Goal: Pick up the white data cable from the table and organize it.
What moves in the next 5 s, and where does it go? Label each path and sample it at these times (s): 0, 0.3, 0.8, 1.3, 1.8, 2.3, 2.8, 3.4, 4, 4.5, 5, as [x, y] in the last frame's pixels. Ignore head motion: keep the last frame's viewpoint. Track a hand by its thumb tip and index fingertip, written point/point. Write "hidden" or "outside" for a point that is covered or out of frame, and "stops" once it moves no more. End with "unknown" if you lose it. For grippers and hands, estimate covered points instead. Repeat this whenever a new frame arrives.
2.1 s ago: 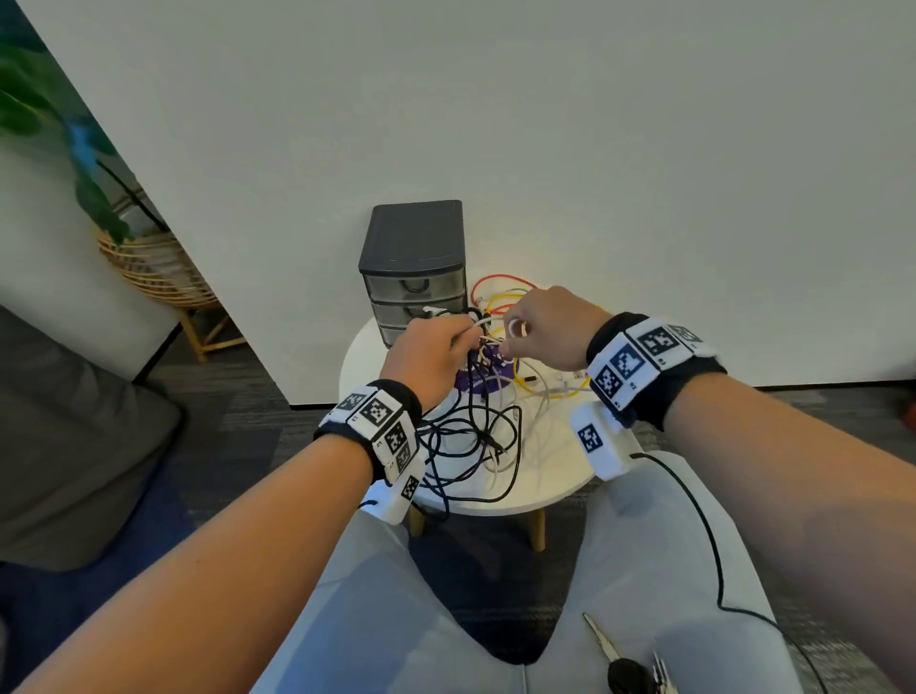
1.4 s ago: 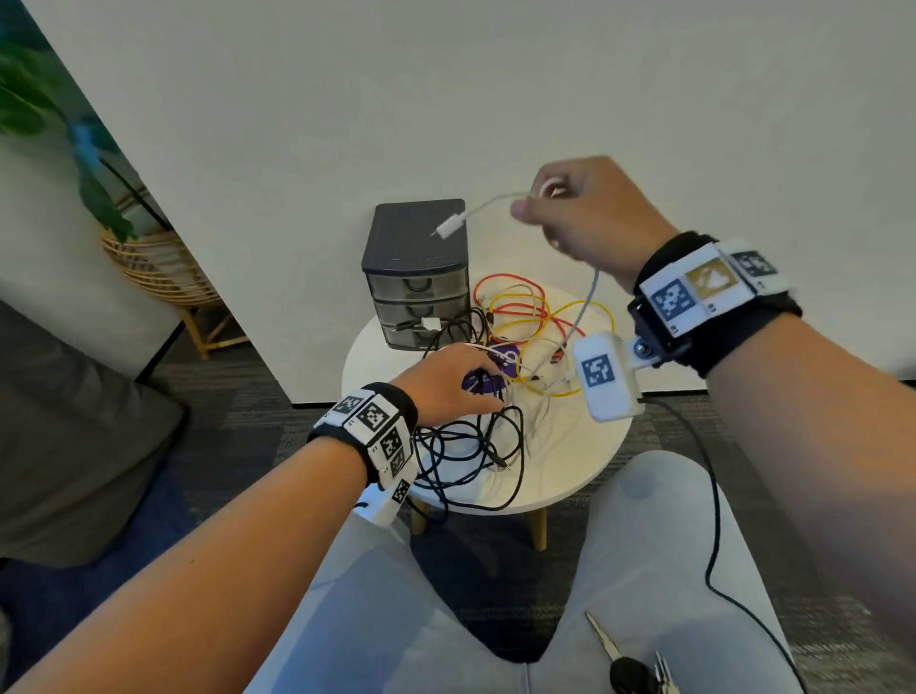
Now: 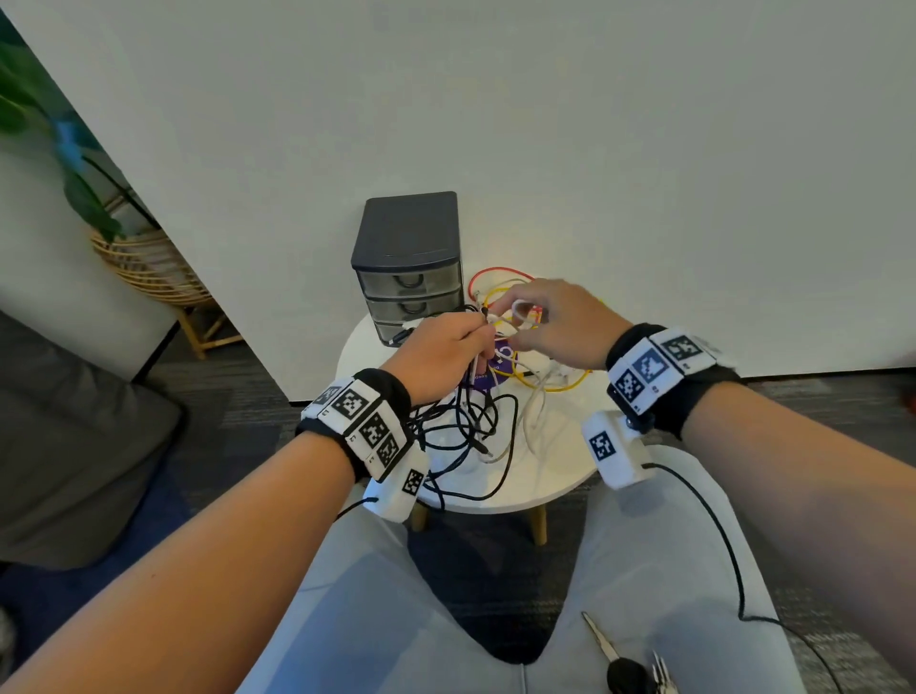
white data cable: [512, 323] [508, 309] [490, 262] [548, 162] [568, 89] [594, 144] [600, 217] [555, 353] [537, 364] [503, 296] [481, 203]
left hand: [488, 324]/[488, 358] [486, 322]/[490, 353] [486, 352]/[481, 358] [486, 349]/[477, 361] [478, 338]/[478, 361] [477, 317]/[482, 275] [485, 390]/[485, 365] [491, 395]/[485, 378] [493, 394]/[485, 377] [480, 399]/[478, 379] [472, 402]/[477, 377]
right hand: [508, 339]/[494, 318] [498, 318]/[504, 320] [490, 251]/[492, 261] [548, 95]/[538, 98] outside [631, 92]/[628, 95] [610, 187]/[607, 186] [557, 325]/[581, 298] [508, 350]/[513, 348] [512, 291]/[521, 321] [490, 187]/[494, 232]

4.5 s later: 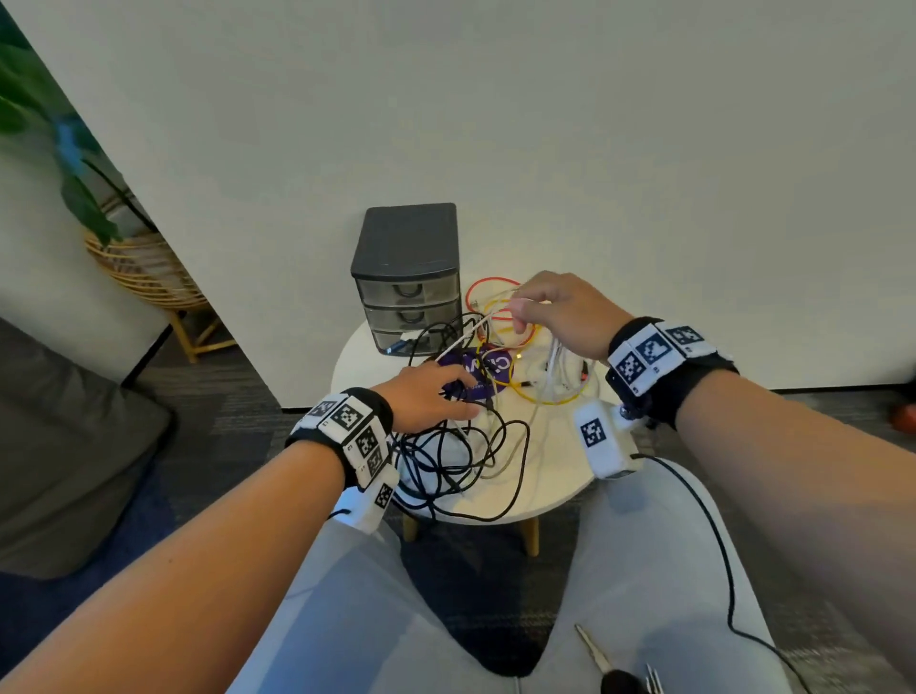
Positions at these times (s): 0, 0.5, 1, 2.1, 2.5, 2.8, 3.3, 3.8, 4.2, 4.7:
white data cable: [501, 308] [479, 217] [524, 14] [540, 123] [571, 93] [556, 230] [543, 227] [567, 277] [557, 325] [574, 356]
left hand: [477, 410]/[475, 389] [469, 413]/[473, 388] [461, 410]/[463, 384] [494, 269]/[493, 312] [443, 203]/[442, 221] [425, 227]/[451, 231] [491, 206]/[525, 193] [479, 361]/[482, 333] [460, 381]/[466, 347] [466, 369]/[469, 341]
right hand: [511, 304]/[518, 333] [492, 202]/[496, 246] outside/[566, 43] outside [618, 218]/[597, 230] [611, 298]/[610, 279] [528, 281]/[523, 256] [562, 249]/[568, 267] [544, 302]/[564, 294] [580, 263]/[586, 236]

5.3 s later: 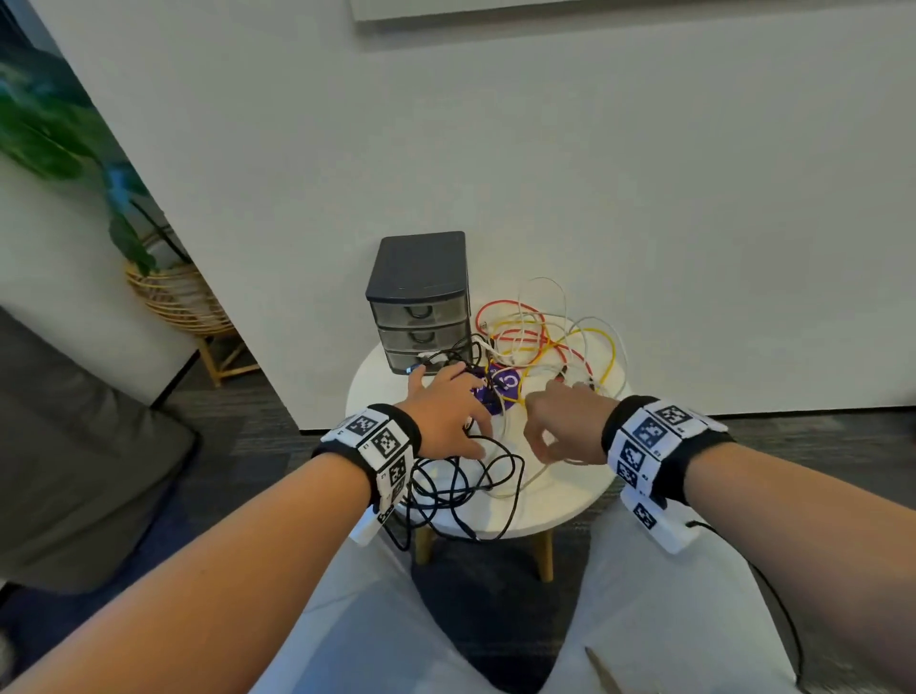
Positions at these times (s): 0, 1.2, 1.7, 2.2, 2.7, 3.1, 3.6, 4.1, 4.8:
white data cable: [572, 358] [525, 272] [548, 272] [533, 254] [575, 213] [563, 174] [558, 284] [551, 365] [539, 323]
left hand: [487, 455]/[489, 441] [499, 317]/[491, 280] [487, 335]/[484, 364] [481, 214]/[501, 241] [513, 175]/[539, 193] [512, 147]/[550, 116] [463, 354]/[466, 357] [507, 431]/[513, 420] [484, 308]/[477, 290]
right hand: [546, 449]/[545, 457] [530, 229]/[521, 237] [574, 229]/[564, 225] [562, 299]/[556, 310] [542, 285]/[524, 287] [547, 280]/[528, 299] [622, 298]/[609, 292] [573, 336]/[579, 345] [547, 288]/[539, 306]

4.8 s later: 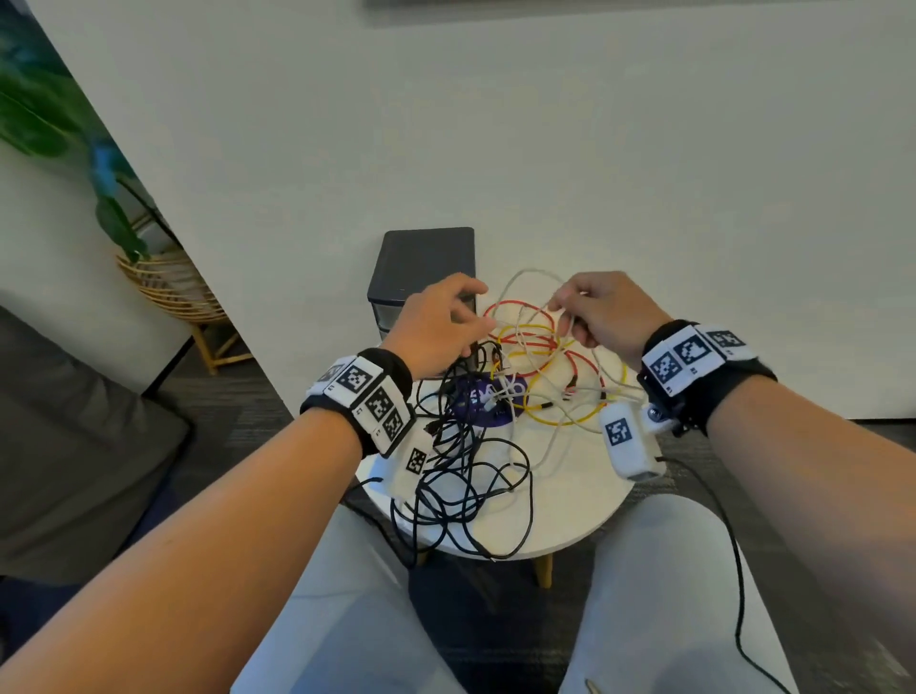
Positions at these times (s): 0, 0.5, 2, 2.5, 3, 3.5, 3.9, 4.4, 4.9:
white data cable: [551, 329] [548, 373] [512, 367] [574, 380] [584, 386] [553, 352] [518, 345] [534, 344] [516, 357]
left hand: [496, 317]/[488, 296] [485, 463]/[481, 411] [481, 438]/[473, 399] [483, 437]/[472, 390] [490, 436]/[482, 394] [491, 434]/[480, 392] [490, 430]/[480, 392] [490, 437]/[482, 397] [493, 434]/[479, 389]
right hand: [563, 295]/[554, 315] [564, 345]/[566, 309] [546, 346]/[549, 342] [648, 358]/[657, 367] [623, 393]/[646, 364] [560, 380]/[525, 352] [557, 392]/[519, 394] [569, 378]/[547, 333] [560, 384]/[523, 391]

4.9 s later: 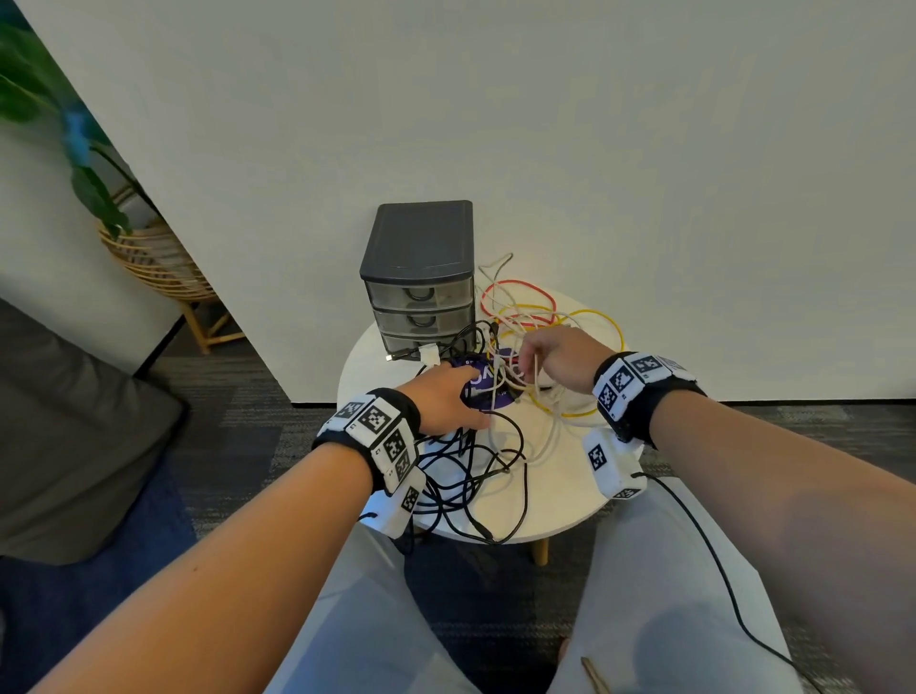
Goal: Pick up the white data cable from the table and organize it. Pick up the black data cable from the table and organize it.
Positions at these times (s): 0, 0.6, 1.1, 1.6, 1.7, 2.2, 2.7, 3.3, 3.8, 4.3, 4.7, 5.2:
white data cable: [518, 343] [546, 331] [530, 342] stops
tangled black data cable: [464, 464] [464, 464] [461, 458] [449, 449] [450, 449] [450, 437] [465, 411] [474, 429] [474, 440] [477, 440] [470, 414] [463, 404]
left hand: [491, 417]/[476, 371] [489, 418]/[478, 369] [480, 401]/[471, 356] [445, 360]/[454, 352] [450, 364]/[460, 360] [466, 388]/[459, 400] [468, 363]/[471, 367] [459, 311]/[478, 298] [452, 280]/[463, 266] [525, 372]/[544, 364] [507, 280]/[519, 322] [438, 205]/[479, 219]
right hand: [560, 366]/[522, 373] [570, 360]/[559, 313] [570, 351]/[581, 299] [545, 331]/[553, 290] [498, 346]/[502, 343] [474, 315]/[475, 339] [553, 224]/[534, 245] [524, 327]/[527, 351] [462, 362]/[486, 382] [513, 192]/[487, 233] [529, 262]/[504, 295] [508, 372]/[511, 397]

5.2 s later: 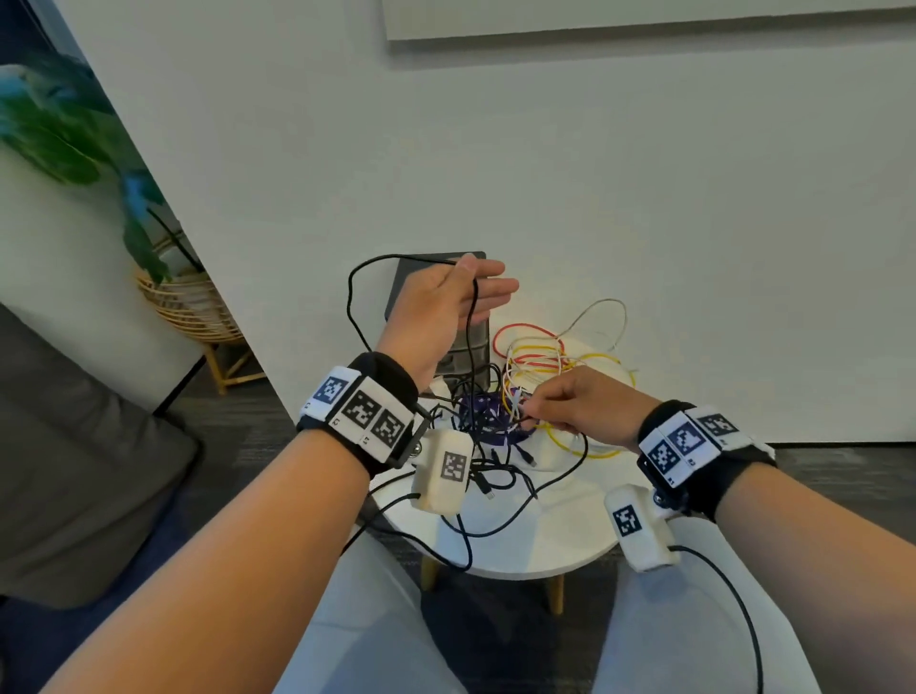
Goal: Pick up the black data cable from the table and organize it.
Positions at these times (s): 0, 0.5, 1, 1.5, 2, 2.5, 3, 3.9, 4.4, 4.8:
tangled black data cable: [484, 436] [480, 433] [476, 444] [479, 454] [481, 451] [476, 460] [477, 459] [483, 466] [486, 470] [488, 446]
left hand: [464, 257]/[499, 269] [493, 259]/[525, 277] [470, 305]/[486, 341] [495, 403]/[507, 394] [480, 381]/[478, 362] [483, 399]/[481, 372] [473, 368]/[472, 346] [420, 370]/[438, 391] [441, 440]/[426, 446] [457, 356]/[440, 377]
right hand: [525, 406]/[528, 430] [485, 465]/[493, 483] [509, 431]/[520, 443] [519, 407]/[522, 407] [522, 431]/[516, 435] [508, 393]/[503, 393] [511, 365]/[510, 379] [564, 384]/[538, 389] [508, 359]/[485, 362] [545, 379]/[530, 379]

